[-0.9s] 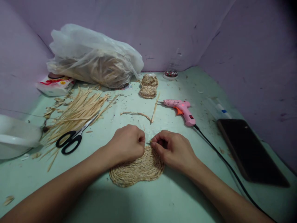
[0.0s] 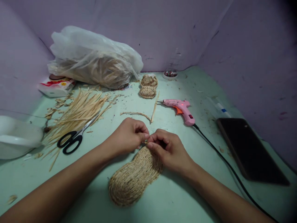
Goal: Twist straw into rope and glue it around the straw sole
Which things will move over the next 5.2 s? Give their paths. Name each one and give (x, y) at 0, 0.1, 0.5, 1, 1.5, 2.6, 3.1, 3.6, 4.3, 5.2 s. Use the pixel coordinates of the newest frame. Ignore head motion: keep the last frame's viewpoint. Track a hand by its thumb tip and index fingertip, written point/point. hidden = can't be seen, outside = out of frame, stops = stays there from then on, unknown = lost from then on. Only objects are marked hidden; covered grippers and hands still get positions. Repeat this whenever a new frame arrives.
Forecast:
flat woven straw sole: (136, 173) (135, 171) (141, 170) (141, 169) (141, 170) stops
left hand: (148, 137)/(148, 140) (147, 137)/(148, 140) (141, 146)/(145, 146) (143, 143)/(147, 145) (143, 145)/(148, 147) stops
right hand: (149, 143)/(149, 147) (150, 141)/(150, 144) (153, 139)/(151, 140) (160, 136)/(153, 133) (159, 144)/(158, 146) (159, 149)/(159, 151) (174, 120)/(179, 139) (165, 126)/(171, 130) (158, 145)/(152, 150) (163, 140)/(159, 141)

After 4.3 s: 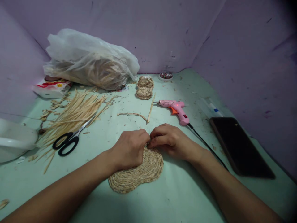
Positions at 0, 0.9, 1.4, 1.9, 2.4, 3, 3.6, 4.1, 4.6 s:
left hand: (142, 145)/(146, 147) (142, 145)/(146, 147) (142, 145)/(146, 147) (143, 146)/(146, 148) (143, 146)/(145, 148) (140, 150)/(140, 154) (142, 144)/(148, 147) (144, 147)/(150, 152) (144, 148)/(148, 151)
right hand: (154, 144)/(149, 149) (160, 139)/(156, 141) (155, 149)/(156, 150) (156, 151)/(156, 154) (152, 150)/(154, 152) (148, 149)/(146, 149) (149, 149)/(151, 149) (149, 150)/(153, 150) (150, 149)/(154, 149)

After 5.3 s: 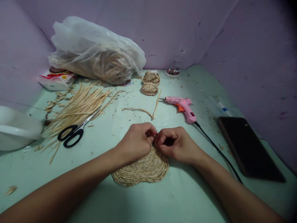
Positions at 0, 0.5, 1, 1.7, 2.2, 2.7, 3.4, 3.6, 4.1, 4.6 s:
flat woven straw sole: (141, 167) (141, 168) (141, 167) (142, 169) (145, 169) (145, 167) (145, 170) (144, 172) (144, 174) (141, 170)
left hand: (152, 139)/(156, 139) (151, 140)/(156, 143) (150, 141)/(153, 145) (145, 143)/(149, 146) (141, 149)/(146, 149) (144, 142)/(148, 141) (149, 147)/(149, 151) (148, 150)/(148, 152) (148, 151)/(148, 154) (142, 150)/(144, 154)
right hand: (160, 147)/(160, 149) (159, 143)/(158, 150) (158, 142)/(156, 146) (161, 144)/(157, 148) (163, 145)/(162, 149) (164, 144)/(163, 149) (158, 149)/(163, 153) (159, 150)/(164, 151) (160, 150)/(166, 152) (157, 150)/(161, 153)

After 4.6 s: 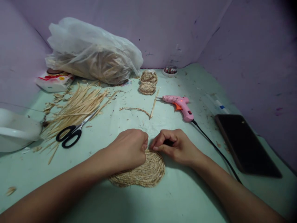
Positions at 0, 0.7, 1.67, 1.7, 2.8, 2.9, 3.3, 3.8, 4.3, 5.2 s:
left hand: (140, 149)/(141, 153) (146, 148)/(150, 146) (147, 144)/(153, 149) (147, 144)/(153, 149) (149, 142)/(153, 145) (149, 142)/(152, 146) (147, 145)/(151, 149) (145, 145)/(148, 150) (141, 142)/(145, 148) (135, 145)/(141, 142)
right hand: (154, 149)/(158, 151) (151, 148)/(150, 149) (152, 148)/(156, 148) (153, 148)/(156, 148) (157, 148)/(157, 152) (158, 147)/(158, 153) (155, 148)/(152, 152) (155, 147)/(153, 150) (156, 148)/(154, 150) (159, 148)/(157, 146)

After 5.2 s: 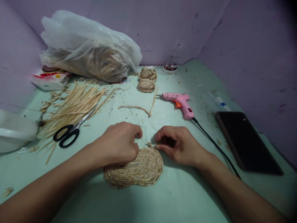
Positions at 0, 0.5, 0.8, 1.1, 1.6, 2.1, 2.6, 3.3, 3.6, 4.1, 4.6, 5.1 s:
flat woven straw sole: (135, 168) (135, 169) (135, 170) (133, 169) (134, 168) (159, 163) (159, 150) (159, 155) (162, 153) (162, 156) (162, 160) (203, 134)
black-handled scissors: (76, 128) (76, 128) (76, 128) (76, 128) (76, 128) (76, 128) (80, 121) (78, 125) (76, 119) (68, 101) (106, 126) (133, 147)
left hand: (134, 144)/(140, 140) (143, 144)/(141, 149) (139, 148)/(140, 152) (140, 153)/(135, 145) (129, 162)/(128, 157) (113, 130)/(115, 125) (70, 133)/(78, 125) (65, 136)/(74, 130) (63, 126)/(63, 123) (35, 105)/(60, 99) (88, 122)/(116, 128) (124, 167)/(132, 143)
right hand: (159, 147)/(156, 144) (158, 146)/(156, 147) (159, 147)/(158, 149) (161, 134)/(161, 140) (157, 163)/(159, 151) (162, 126)/(159, 129) (167, 119)/(163, 118) (166, 121)/(165, 121) (169, 120)/(167, 121) (167, 122)/(165, 124) (163, 124)/(160, 126) (197, 128)/(202, 123)

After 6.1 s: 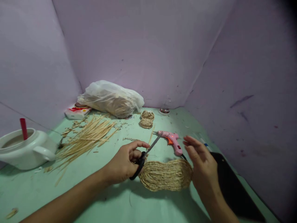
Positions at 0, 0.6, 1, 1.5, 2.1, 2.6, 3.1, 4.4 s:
flat woven straw sole: (165, 175) (153, 170) (158, 177) (165, 170) (168, 158) (168, 158) (162, 163) (157, 199)
black-handled scissors: (145, 155) (144, 152) (129, 134) (149, 166) (158, 176) (157, 176) (157, 174) (122, 174)
left hand: (149, 173)/(150, 150) (147, 166)/(148, 146) (134, 143)/(133, 133) (141, 177)/(147, 174) (151, 190)/(157, 183) (150, 189)/(156, 185) (153, 191)/(157, 193) (118, 181)/(121, 190)
right hand: (188, 146)/(186, 138) (155, 168)/(155, 168) (157, 167)/(153, 169) (166, 157)/(160, 158) (171, 158)/(164, 153) (171, 158)/(165, 154) (166, 163)/(157, 163) (147, 174)/(149, 182)

